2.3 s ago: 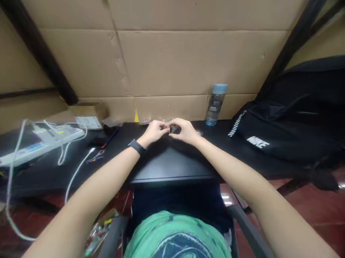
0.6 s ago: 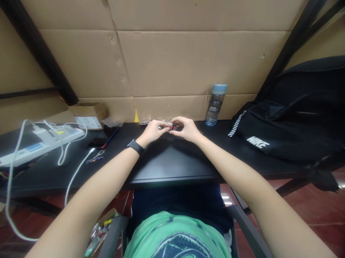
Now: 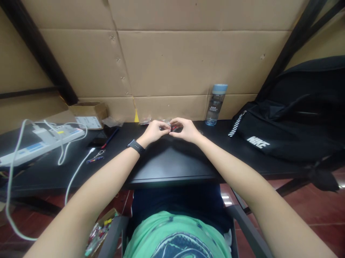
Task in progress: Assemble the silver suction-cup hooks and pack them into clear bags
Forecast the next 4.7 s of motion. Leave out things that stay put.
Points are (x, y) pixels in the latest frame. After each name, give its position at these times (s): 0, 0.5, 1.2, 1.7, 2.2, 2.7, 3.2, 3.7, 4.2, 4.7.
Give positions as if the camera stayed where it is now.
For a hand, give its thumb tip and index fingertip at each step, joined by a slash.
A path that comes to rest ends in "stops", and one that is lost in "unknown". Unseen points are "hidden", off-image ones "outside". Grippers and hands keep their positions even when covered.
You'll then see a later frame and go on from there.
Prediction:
silver suction cup with red hook: (171, 129) (178, 141) stops
silver suction cup: hidden hidden hidden (197, 132) (197, 132) (200, 126) (193, 125) (187, 128) (186, 132) (186, 131)
left hand: (170, 131)/(171, 132) (164, 137)/(167, 132) (166, 134)/(169, 131) (163, 135)/(164, 128) (157, 136)/(160, 134) (157, 136)/(160, 134) (157, 136)/(161, 134) (156, 137)/(160, 134) (154, 137)/(160, 136) (162, 130)/(168, 132)
right hand: (172, 134)/(169, 126) (179, 145)/(175, 142) (190, 136)/(187, 131) (200, 136)/(195, 134) (198, 136)/(195, 131) (201, 129)/(198, 126) (195, 124)/(193, 123) (188, 127)/(187, 126) (188, 131)/(187, 130) (187, 134)/(181, 131)

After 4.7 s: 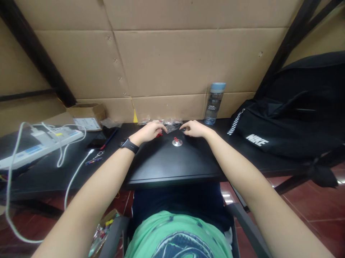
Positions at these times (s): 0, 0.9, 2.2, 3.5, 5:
silver suction cup: (184, 130) (181, 131) (173, 126) stops
small red hook piece: (160, 135) (161, 133) (167, 126) stops
left hand: (161, 130)/(166, 132) (164, 136)/(166, 134) (171, 128)/(170, 129) (173, 128)/(173, 129) (170, 129)/(171, 130)
right hand: (186, 133)/(180, 131) (182, 133)/(177, 132) (173, 133)/(171, 123) (170, 135)/(169, 122) (168, 136)/(169, 125)

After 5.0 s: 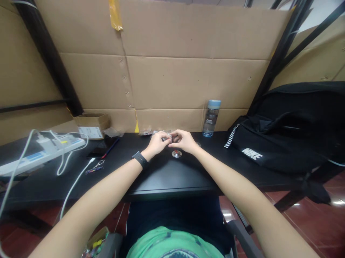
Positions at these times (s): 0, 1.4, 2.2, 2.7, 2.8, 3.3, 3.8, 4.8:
silver suction cup: (172, 138) (172, 138) (174, 137) (173, 136) (173, 136) (172, 136) (169, 139) (168, 147)
left hand: (170, 140)/(171, 142) (171, 140)/(172, 142) (174, 138)/(172, 136) (174, 139)/(172, 131) (174, 140)/(173, 132) (174, 140)/(173, 133) (171, 141)/(174, 136) (170, 144)/(170, 145)
right hand: (168, 147)/(170, 137) (168, 147)/(170, 136) (169, 145)/(169, 135) (175, 139)/(170, 134) (174, 138)/(171, 136) (174, 138)/(173, 139) (174, 137)/(173, 138) (176, 156)/(174, 155)

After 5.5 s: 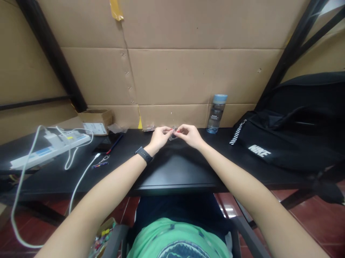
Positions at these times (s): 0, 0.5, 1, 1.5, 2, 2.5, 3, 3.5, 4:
silver suction cup with red hook: (176, 133) (176, 132) (175, 131) (196, 124) (195, 124) (189, 136) (187, 142) (185, 145) (183, 144)
silver suction cup: (172, 134) (173, 134) (172, 134) (193, 123) (191, 124) (186, 137) (185, 142) (183, 145) (180, 145)
small red hook piece: (171, 132) (171, 131) (172, 132) (195, 124) (193, 124) (188, 134) (184, 142) (182, 143) (179, 143)
small clear plastic bag: hidden hidden hidden (176, 134) (175, 135) (179, 140) (179, 144) stops
left hand: (175, 130)/(174, 132) (176, 132)/(174, 133) (174, 130)/(172, 131) (178, 145)/(180, 138) (175, 140)/(175, 129) (182, 152)/(186, 148) (179, 148)/(181, 139) (176, 147)/(180, 145) (176, 147)/(178, 143)
right hand: (174, 134)/(177, 134) (175, 132)/(176, 128) (173, 135)/(171, 127) (189, 126)/(190, 119) (188, 128)/(188, 121) (188, 141)/(185, 135) (187, 148)/(184, 143) (185, 150)/(184, 146) (183, 150)/(180, 144)

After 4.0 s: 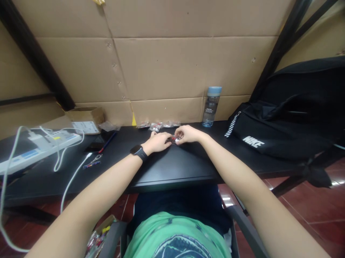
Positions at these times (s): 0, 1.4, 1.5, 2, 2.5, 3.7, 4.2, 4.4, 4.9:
small clear plastic bag: (174, 141) (172, 137) (172, 137) (170, 131) (172, 133) (172, 135) (173, 135) (173, 132) (173, 138)
left hand: (171, 143)/(174, 138) (173, 141)/(175, 137) (172, 141)/(175, 134) (167, 140)/(172, 125) (167, 141)/(173, 128) (170, 133)/(171, 133) (171, 141)/(172, 133) (170, 137)/(172, 126) (167, 138)/(170, 137)
right hand: (178, 145)/(175, 139) (173, 139)/(176, 135) (173, 138)/(175, 135) (171, 137)/(175, 133) (170, 137)/(176, 134) (176, 137)/(176, 138) (179, 138)/(178, 139) (180, 137)/(180, 137) (177, 136)/(179, 138)

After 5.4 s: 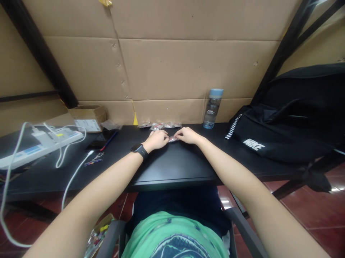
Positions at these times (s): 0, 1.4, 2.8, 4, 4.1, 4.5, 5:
left hand: (168, 138)/(170, 141) (170, 142)/(172, 134) (169, 138)/(170, 137) stops

